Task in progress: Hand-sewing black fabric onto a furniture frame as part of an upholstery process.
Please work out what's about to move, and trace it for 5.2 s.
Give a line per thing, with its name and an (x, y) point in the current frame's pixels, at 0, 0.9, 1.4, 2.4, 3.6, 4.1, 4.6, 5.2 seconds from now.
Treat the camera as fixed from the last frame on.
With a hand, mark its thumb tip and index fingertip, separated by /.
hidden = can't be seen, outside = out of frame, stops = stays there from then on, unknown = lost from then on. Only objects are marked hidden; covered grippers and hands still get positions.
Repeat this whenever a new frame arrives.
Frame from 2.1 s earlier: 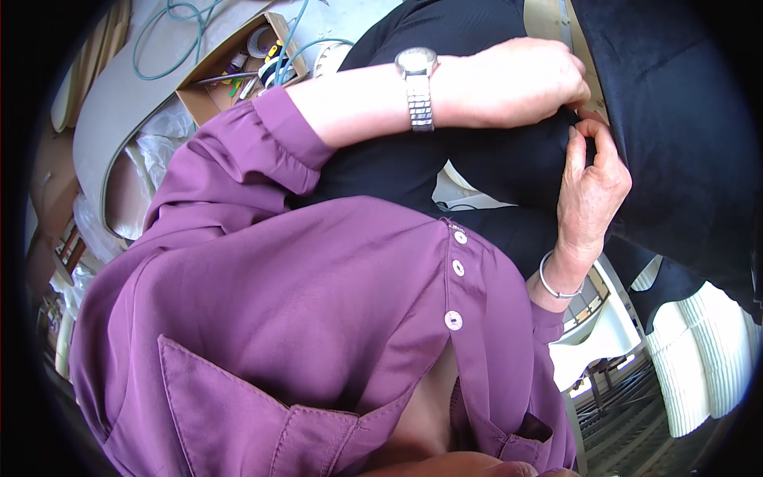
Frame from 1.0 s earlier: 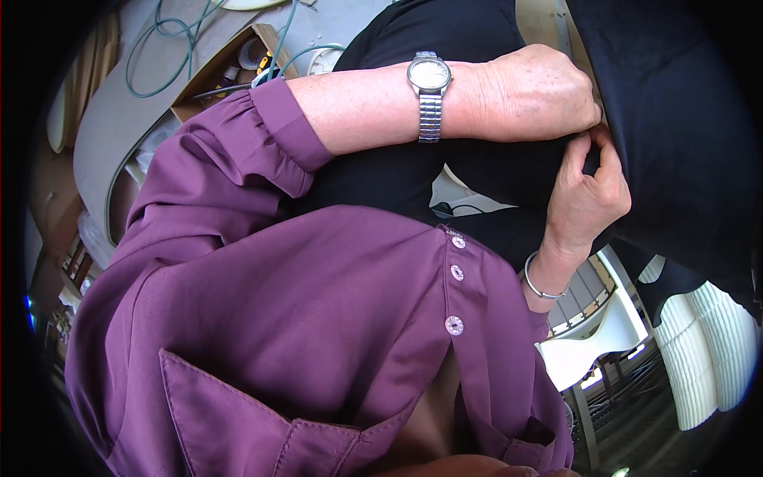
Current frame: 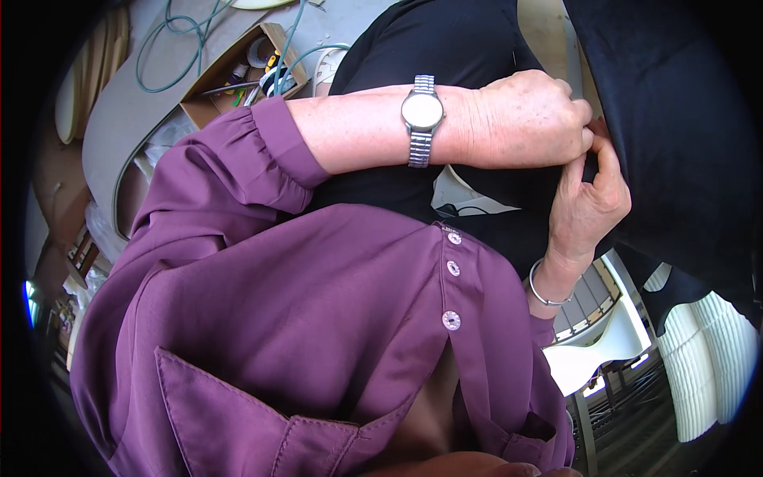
sewing needle with thread: hidden hidden hidden (493, 50) hidden hidden hidden (527, 90)
left hand: (560, 137)/(568, 129) (526, 138)/(542, 131) (496, 155)/(541, 132) (475, 22)/(491, 21) unknown
right hand: (577, 136)/(590, 124) (571, 136)/(577, 126) (548, 148)/(561, 140) (536, 144)/(557, 139) (537, 140)/(554, 139) (537, 143)/(548, 140) (538, 148)/(550, 146) (535, 150)/(547, 147)

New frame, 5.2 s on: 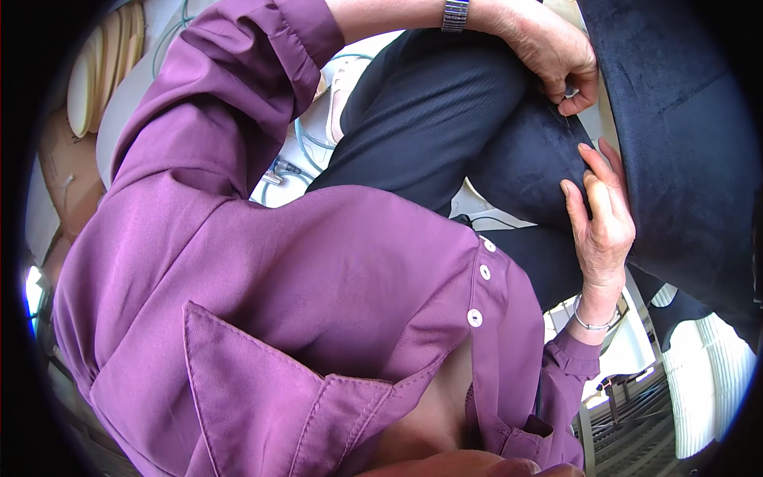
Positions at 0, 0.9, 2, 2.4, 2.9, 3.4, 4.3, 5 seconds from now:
sewing needle with thread: (568, 122) (560, 116) (578, 138) hidden hidden hidden (553, 133) (554, 133)
left hand: (555, 101)/(561, 113) (548, 107)/(551, 108) (569, 118)/(571, 111) (578, 157)/(597, 157) unknown
right hand: (571, 180)/(583, 179) (566, 179)/(577, 177) (568, 181)/(577, 167) (568, 180)/(577, 164) (559, 178)/(571, 172) (560, 179)/(570, 169) (558, 183)/(571, 178) (557, 185)/(573, 179)

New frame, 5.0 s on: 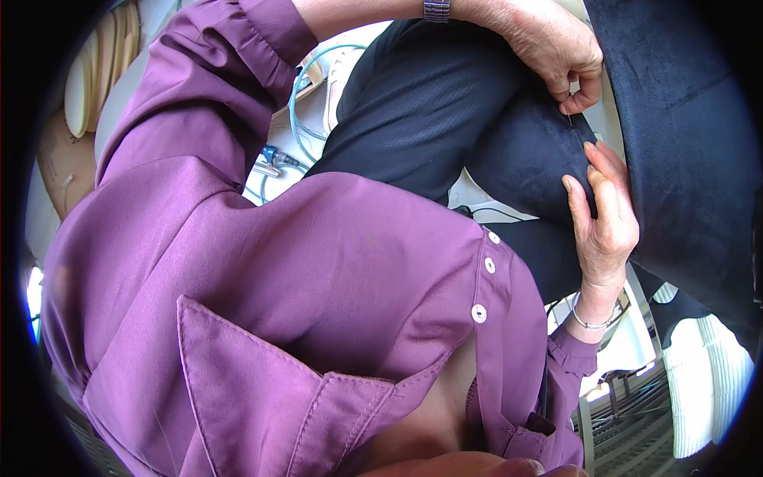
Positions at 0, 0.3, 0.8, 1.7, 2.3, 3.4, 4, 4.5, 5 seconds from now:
sewing needle with thread: (570, 119) (566, 116) (566, 118) (568, 118) (575, 133) hidden hidden hidden (588, 124)
left hand: (564, 107)/(563, 112) (562, 109)/(558, 99) (553, 110)/(551, 116) (567, 114)/(558, 102) (563, 122)/(562, 116) (587, 136)/(607, 136) unknown
right hand: (570, 175)/(587, 170) (569, 176)/(584, 170) (570, 177)/(585, 172) (571, 177)/(583, 170) (569, 177)/(582, 169) (582, 164)/(596, 155) (583, 162)/(600, 160) (583, 164)/(598, 162) (579, 169)/(592, 164)

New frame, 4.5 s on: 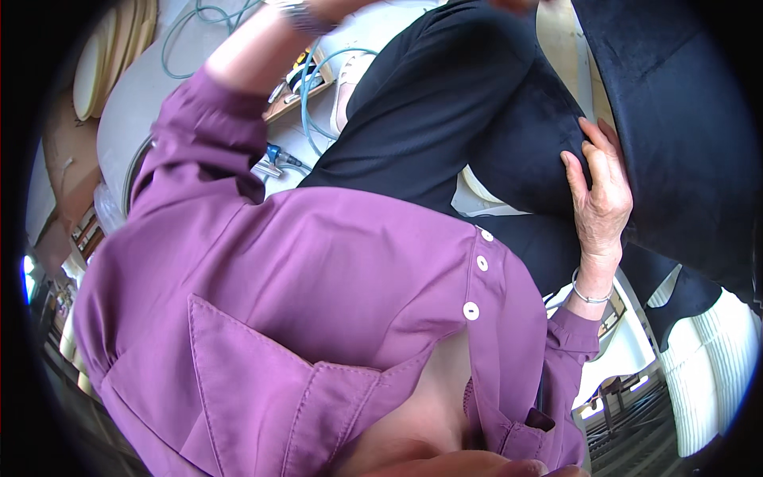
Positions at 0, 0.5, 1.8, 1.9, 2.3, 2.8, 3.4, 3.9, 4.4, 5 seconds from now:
left hand: (542, 3)/(549, 8) (568, 103)/(569, 105) (558, 100)/(556, 101) (557, 102)/(553, 96) (553, 110)/(550, 104) (582, 122)/(580, 114) (582, 125)/(591, 119) unknown

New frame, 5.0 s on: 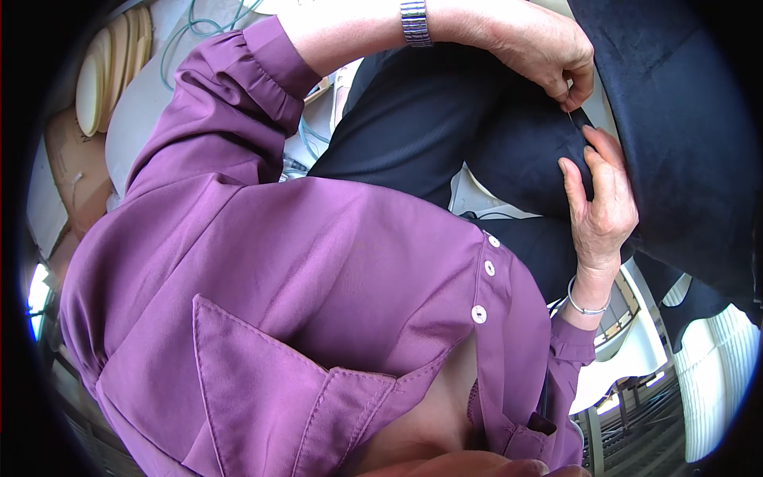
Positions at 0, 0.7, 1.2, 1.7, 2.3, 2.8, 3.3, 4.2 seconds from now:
left hand: (562, 95)/(569, 107) (557, 96)/(555, 100) (553, 103)/(557, 100) (565, 125)/(578, 115) (578, 119)/(599, 124) unknown
right hand: (569, 156)/(585, 150) (569, 158)/(584, 151) (564, 159)/(577, 148) (577, 157)/(593, 144) (582, 153)/(593, 138) (584, 151)/(597, 141) (590, 148)/(606, 144) (599, 158)/(614, 163)

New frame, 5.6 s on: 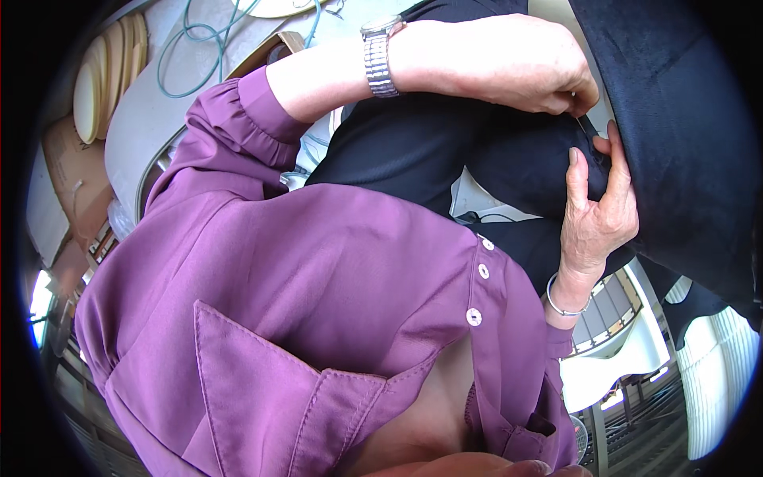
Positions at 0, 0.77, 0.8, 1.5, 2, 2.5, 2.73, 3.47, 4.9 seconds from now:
sewing needle with thread: (582, 125) (566, 103) (567, 105) (567, 113) (566, 114) (567, 116) (562, 110) (581, 124) hidden
left hand: (572, 109)/(581, 104) (564, 78)/(558, 78) (564, 81)/(559, 81) (560, 94)/(561, 97) (566, 101)/(562, 101) (563, 98)/(561, 102) (560, 96)/(559, 97) (564, 96)/(563, 92) unknown
right hand: (579, 148)/(607, 125) (571, 151)/(579, 137) (571, 150)/(579, 136) (568, 150)/(579, 135) (569, 151)/(577, 138) (570, 150)/(579, 139) (568, 150)/(575, 136) (572, 152)/(580, 134) (584, 137)/(597, 134)

